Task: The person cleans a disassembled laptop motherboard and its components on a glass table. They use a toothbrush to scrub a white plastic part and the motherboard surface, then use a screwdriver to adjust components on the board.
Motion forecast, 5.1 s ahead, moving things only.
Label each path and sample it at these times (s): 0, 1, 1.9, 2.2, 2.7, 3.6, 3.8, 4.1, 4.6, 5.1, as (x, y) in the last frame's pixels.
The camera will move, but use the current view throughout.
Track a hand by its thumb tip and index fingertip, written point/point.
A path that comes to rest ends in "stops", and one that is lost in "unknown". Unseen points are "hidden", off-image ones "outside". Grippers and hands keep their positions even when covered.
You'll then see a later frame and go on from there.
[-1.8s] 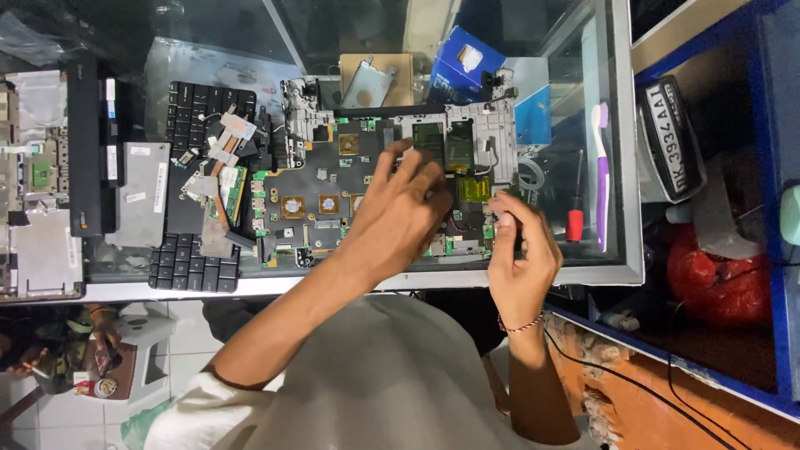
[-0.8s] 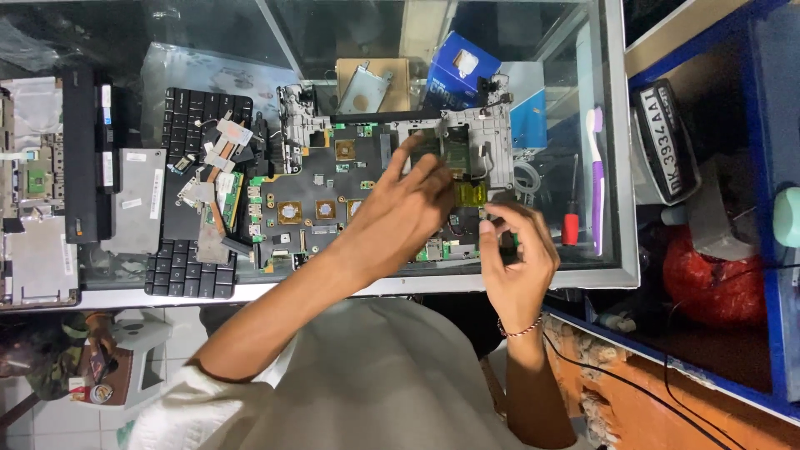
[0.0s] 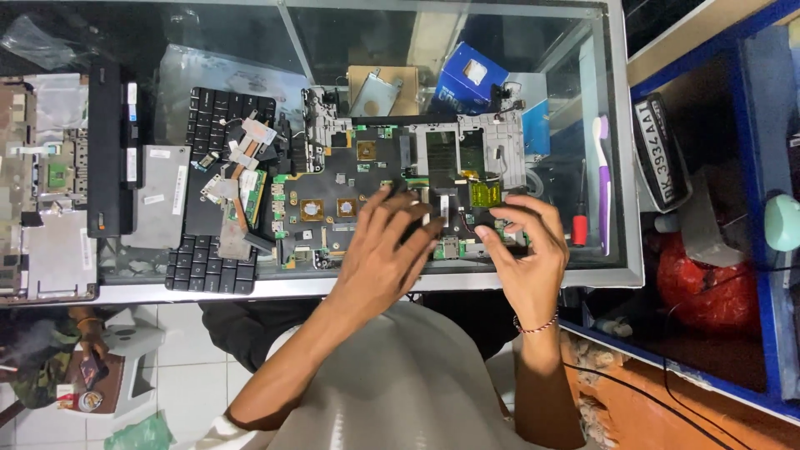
copper heat pipe heatsink with metal plates and black fins: (238, 172) (238, 172) (238, 172) (238, 172) (238, 172) (238, 172) (238, 172) (238, 172) (242, 158) (214, 149)
left hand: (435, 241)/(443, 228) (457, 252)/(467, 234) (461, 263)/(468, 246) (444, 277)/(451, 267) (342, 249)/(302, 211) (322, 255)/(284, 213) (275, 233)/(249, 192) (246, 170)/(203, 131) (248, 169)/(233, 158) (230, 157)/(206, 139)
right hand: (481, 227)/(492, 212) (509, 236)/(483, 220) (515, 237)/(480, 226) (509, 237)/(477, 228) (513, 237)/(490, 222) (511, 233)/(498, 217) stops

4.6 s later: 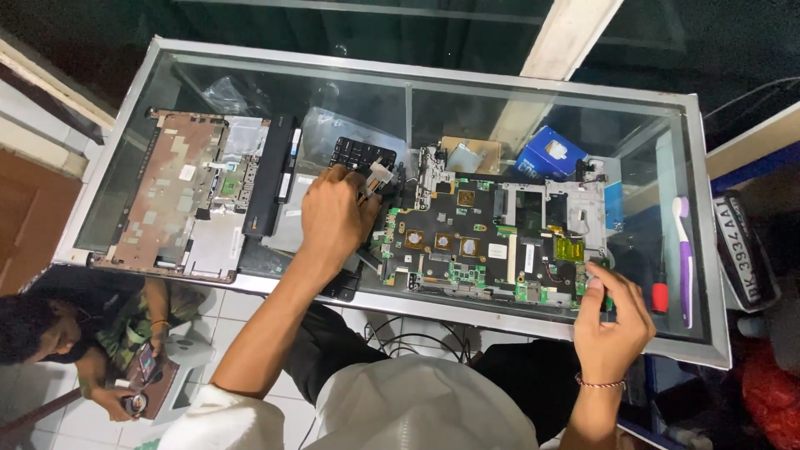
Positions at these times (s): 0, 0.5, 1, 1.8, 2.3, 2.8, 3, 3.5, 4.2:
copper heat pipe heatsink with metal plates and black fins: (371, 188) (359, 176) (414, 138) (509, 148) (515, 169) (522, 179) (522, 180) (511, 166) (504, 173)
purple and white toothbrush: (685, 257) (685, 257) (685, 257) (685, 257) (685, 257) (685, 257) (685, 257) (689, 251) (558, 257)
left hand: (372, 197)/(363, 187) (366, 184)/(352, 169) (420, 138)/(413, 111) (500, 130)/(498, 97) (509, 155)/(503, 126) (533, 189)/(547, 187) (531, 188)/(542, 187) (530, 172)/(531, 181) (513, 177)/(528, 179)
right hand: (600, 280)/(589, 267) (602, 281)/(590, 267) (602, 278)/(589, 264) (606, 276)/(611, 261) (525, 217)/(534, 208) (533, 222)/(542, 214) (527, 225)/(536, 213) (692, 285)/(716, 283) (581, 295)/(578, 273)

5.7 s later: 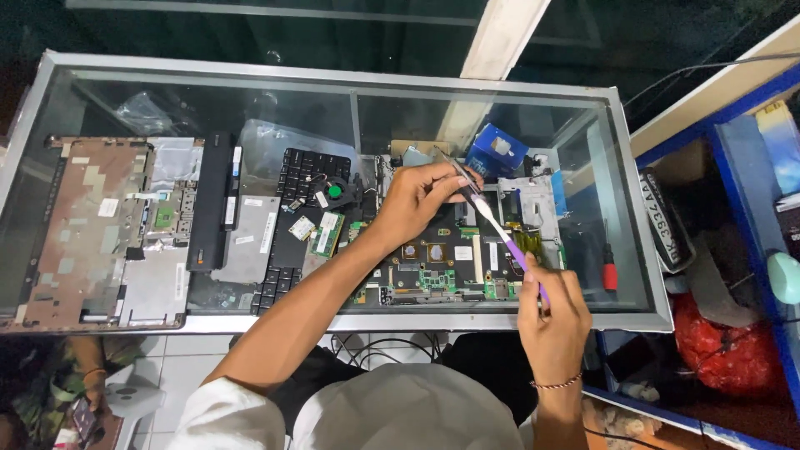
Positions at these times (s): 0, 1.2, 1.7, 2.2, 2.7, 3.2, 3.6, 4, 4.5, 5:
copper heat pipe heatsink with metal plates and black fins: (464, 177) (456, 179) (447, 171) (454, 173) (450, 172) (448, 169) (452, 166) stops
purple and white toothbrush: (511, 246) (510, 243) (506, 239) (505, 240) (498, 233) (496, 232) (498, 234) (504, 237) (505, 236) (498, 235)
left hand: (464, 180)/(481, 183) (464, 178)/(479, 182) (462, 173)/(478, 178) (471, 172)/(479, 168) (472, 173)/(479, 165) (473, 173)/(479, 168) (467, 170)/(477, 168) (468, 166)/(476, 160) (470, 171)/(479, 165) (474, 175)/(483, 170)
right hand: (532, 277)/(524, 263) (534, 273)/(525, 260) (529, 272)/(523, 256) (526, 271)/(518, 257) (518, 260)/(510, 247) (517, 262)/(507, 248) (521, 265)/(512, 251) (527, 266)/(517, 254) (525, 267)/(519, 253) (519, 262)/(510, 247)

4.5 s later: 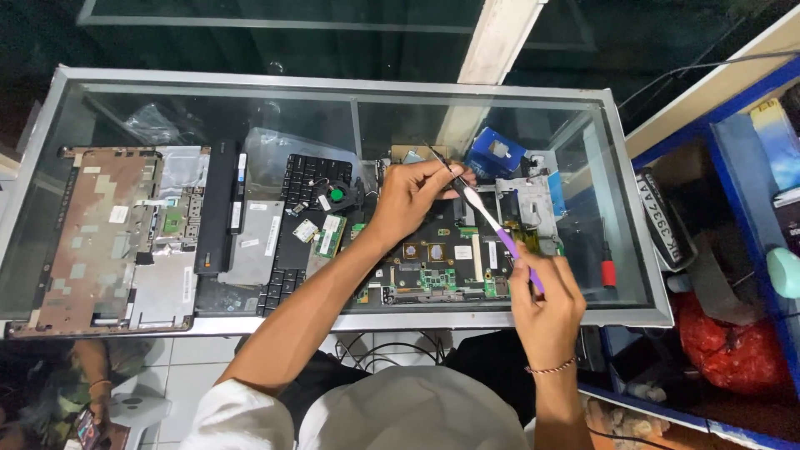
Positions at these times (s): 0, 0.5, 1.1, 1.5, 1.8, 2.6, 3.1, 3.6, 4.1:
copper heat pipe heatsink with metal plates and black fins: (449, 169) (452, 171) (450, 166) (452, 145) (454, 139) (438, 154) (433, 150) (431, 150) (428, 140)
purple and white toothbrush: (502, 234) (496, 233) (523, 249) (520, 212) (478, 212) (491, 225) (485, 224) (488, 229) (496, 231)
left hand: (466, 171)/(475, 165) (470, 175)/(479, 170) (455, 166)/(470, 169) (460, 169)/(467, 176) (461, 176)/(471, 169) (460, 164)/(460, 181) (457, 158)/(458, 176) (455, 158)/(458, 173) (459, 169)/(460, 178)
right hand: (523, 264)/(516, 250) (517, 259)/(508, 245) (540, 276)/(536, 262) (496, 235)/(514, 223) (473, 218)/(481, 204) (500, 243)/(495, 230) (492, 245)/(488, 231) (497, 249)/(494, 235) (503, 251)/(502, 237)

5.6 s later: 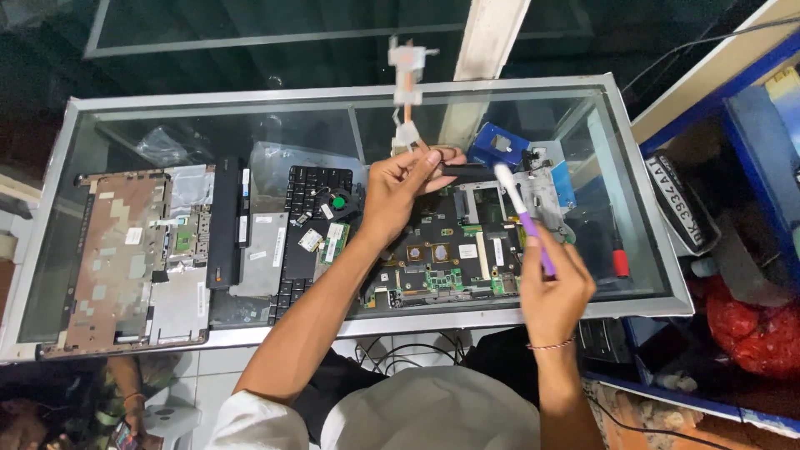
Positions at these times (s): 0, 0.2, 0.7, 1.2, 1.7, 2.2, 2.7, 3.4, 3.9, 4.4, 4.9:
copper heat pipe heatsink with metal plates and black fins: (408, 120) (418, 124) (425, 125) (434, 128) (467, 141) (485, 141) (474, 142) (481, 154) (472, 154) (458, 153) (458, 154)
purple and white toothbrush: (525, 219) (503, 226) (491, 226) (521, 224) (505, 198) (552, 203) (530, 212) (550, 193) (532, 188) (516, 194) (514, 198)
left hand: (440, 152)/(451, 149) (446, 160)/(455, 154) (453, 165)/(462, 165) (459, 168)/(464, 166) (477, 189)/(486, 181) (453, 170)/(457, 168) (476, 198)/(480, 192) (478, 204)/(484, 186) (474, 200)/(480, 189) stops
right hand: (532, 244)/(532, 231) (512, 253)/(510, 239) (501, 247)/(498, 228) (528, 245)/(525, 229) (494, 222)/(497, 211) (514, 212)/(512, 206) (497, 216)/(499, 210) (507, 216)/(491, 217) (495, 216)/(469, 216) (493, 216)/(463, 219) (490, 218)/(461, 223)

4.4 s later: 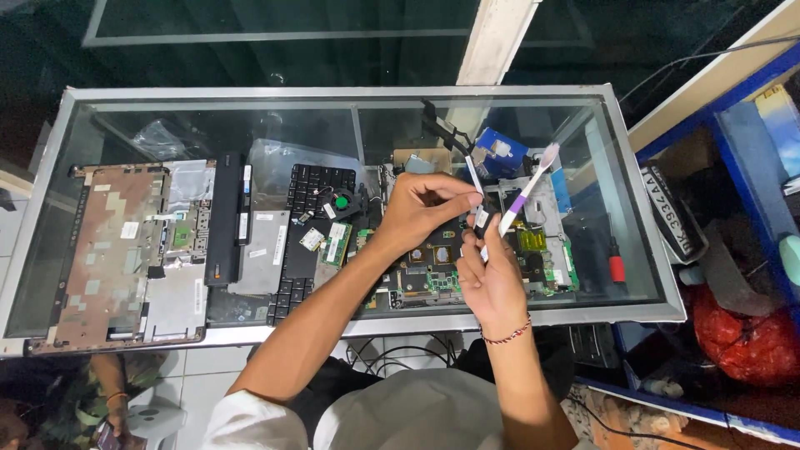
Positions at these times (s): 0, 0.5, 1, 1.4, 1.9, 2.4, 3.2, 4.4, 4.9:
copper heat pipe heatsink with metal plates and black fins: (465, 156) (465, 157) (466, 160) (468, 157) (474, 142) (467, 148) (475, 153) (502, 178) (499, 180)
purple and white toothbrush: (520, 199) (517, 203) (516, 206) (506, 206) (573, 206) (515, 205) (515, 204) (550, 186) (541, 195)
left hand: (484, 202)/(486, 190) (487, 202)/(486, 194) (482, 202)/(484, 193) (486, 199)/(487, 190) (473, 195)/(479, 182) (472, 204)/(475, 195) (488, 210)/(489, 200) (484, 236)/(494, 223) (489, 208)/(489, 231)
right hand: (496, 220)/(467, 223) (493, 222)/(464, 226) (492, 223)/(464, 227) (481, 227)/(457, 232) (569, 233)/(521, 219) (522, 236)/(521, 209) (519, 231)/(520, 210) (530, 209)/(530, 212) (526, 219)/(520, 219)

